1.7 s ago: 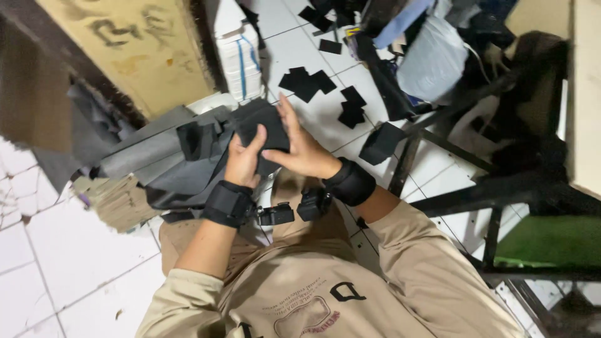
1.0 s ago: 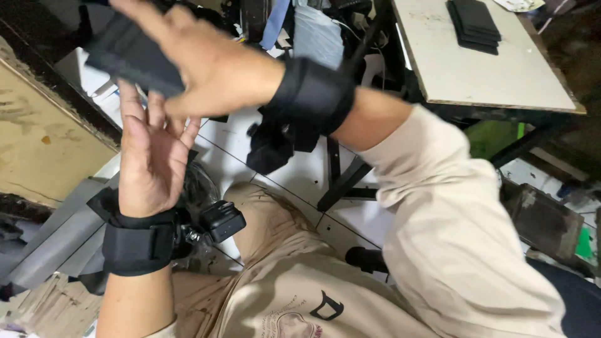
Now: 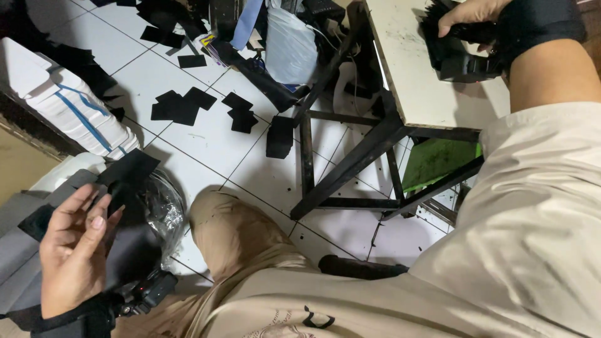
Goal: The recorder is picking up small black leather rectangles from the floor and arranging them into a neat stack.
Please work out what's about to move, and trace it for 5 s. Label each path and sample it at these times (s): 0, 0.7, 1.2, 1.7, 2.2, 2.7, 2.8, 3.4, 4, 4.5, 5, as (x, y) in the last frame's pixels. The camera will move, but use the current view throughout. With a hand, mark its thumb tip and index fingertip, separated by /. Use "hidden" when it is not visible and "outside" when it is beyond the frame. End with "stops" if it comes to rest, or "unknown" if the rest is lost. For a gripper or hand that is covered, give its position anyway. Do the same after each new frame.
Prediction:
small stack of black leather rectangles: (441, 33) (452, 45) hidden hidden hidden hidden hidden hidden hidden hidden hidden
loose bunch of black leather rectangles: (241, 117) (241, 117) (241, 117) (243, 135) (245, 150) (238, 131) (238, 131) (180, 131) (168, 144) (195, 133) (194, 138)
left hand: (99, 218)/(88, 191) (106, 217)/(94, 201) (132, 248)/(94, 238) (153, 277)/(100, 264) (147, 280)/(91, 263) (151, 281)/(95, 265) (152, 284)/(98, 268) (155, 283)/(101, 272) (155, 278)/(105, 275) stops

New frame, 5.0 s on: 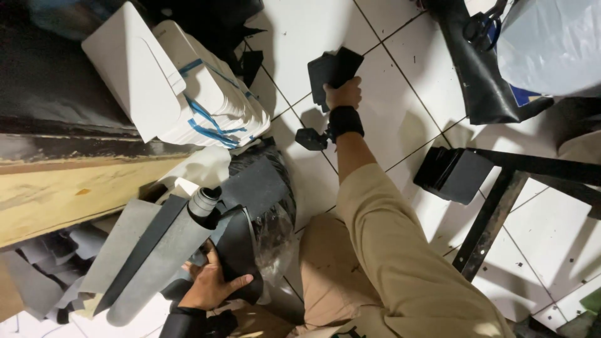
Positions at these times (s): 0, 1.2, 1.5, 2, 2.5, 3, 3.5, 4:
thick stack of black leather rectangles: (454, 175) (454, 175) (454, 175) (454, 175) (439, 189) (419, 161) (411, 130) (402, 133)
loose bunch of black leather rectangles: (333, 73) (493, 194) (461, 178) (453, 179) (456, 181) (432, 147) (427, 110) (424, 111)
left hand: (249, 277)/(202, 241) (219, 296)/(193, 261) (209, 298)/(188, 270) (205, 297)/(199, 281) (311, 247)/(308, 217) (384, 173)/(368, 147) (380, 159)/(367, 138) (366, 158)/(354, 134)
right hand: (326, 86)/(354, 82) (463, 177)/(492, 171) (441, 168)/(466, 167) (439, 174)/(467, 174) (441, 179)/(450, 171) (422, 166)/(441, 159) (383, 155)/(430, 138) (378, 157)/(420, 140)

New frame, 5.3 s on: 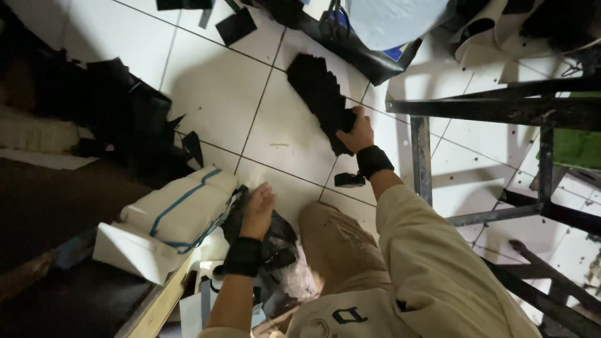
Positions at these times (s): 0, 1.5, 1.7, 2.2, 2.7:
thick stack of black leather rectangles: (340, 127) (290, 251) (288, 286) outside hidden
left hand: (276, 197)/(269, 183) (312, 269)/(295, 237) (314, 312)/(289, 272) outside unknown
right hand: (336, 132)/(354, 106) (303, 286)/(297, 223) (317, 313)/(309, 246) unknown

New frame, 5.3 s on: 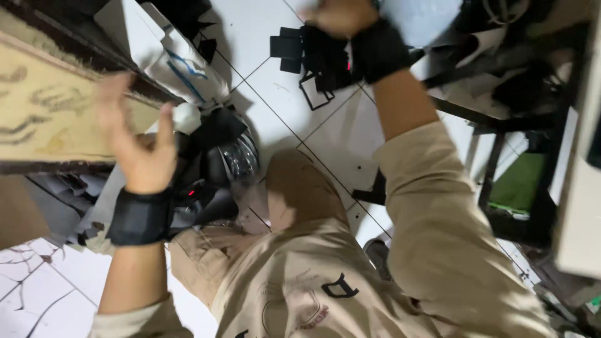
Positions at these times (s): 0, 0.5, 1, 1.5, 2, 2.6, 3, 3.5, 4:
loose bunch of black leather rectangles: (321, 52) (321, 52) (317, 40) (320, 40) (324, 29) (328, 42) (335, 57) (324, 40) (301, 30)
left hand: (167, 111)/(126, 84) (99, 151)/(6, 138) (103, 128)/(31, 110) (98, 146)/(18, 127) unknown

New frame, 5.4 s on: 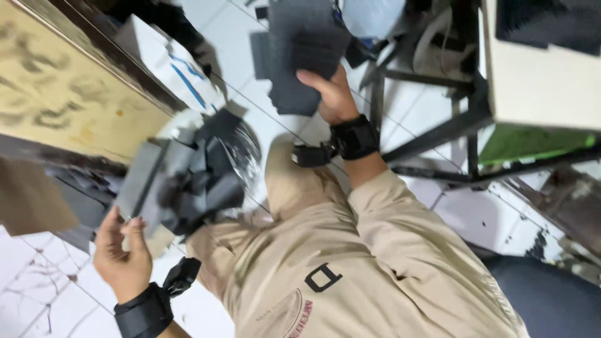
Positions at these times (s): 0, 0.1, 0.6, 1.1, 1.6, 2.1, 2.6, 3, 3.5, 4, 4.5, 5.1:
loose bunch of black leather rectangles: (299, 54) (311, 62) (388, 4) outside outside outside outside outside outside outside outside outside
left hand: (139, 221)/(121, 210) (143, 228)/(129, 217) (244, 159)/(232, 134) outside outside outside outside outside outside outside outside outside
right hand: (303, 78)/(302, 54) (311, 79)/(313, 52) (389, 49)/(392, 3) outside outside outside outside outside outside outside outside outside

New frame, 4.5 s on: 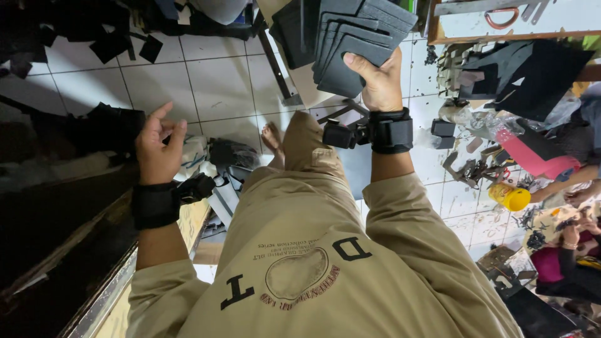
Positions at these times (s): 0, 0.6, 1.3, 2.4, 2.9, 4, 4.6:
loose bunch of black leather rectangles: (360, 45) (367, 41) (379, 44) (274, 50) (235, 74) (229, 58) (227, 60)
left hand: (185, 124)/(171, 105) (188, 122)/(175, 105) (185, 129)/(170, 109) (214, 115)/(186, 81) (241, 107)/(162, 51) (248, 94)/(171, 34) (248, 90)/(161, 28)
right hand: (346, 59)/(359, 32) (352, 57)/(366, 30) (362, 61)/(378, 32) (284, 88)/(284, 36) (261, 90)/(247, 47) (258, 84)/(227, 27) (261, 85)/(221, 17)

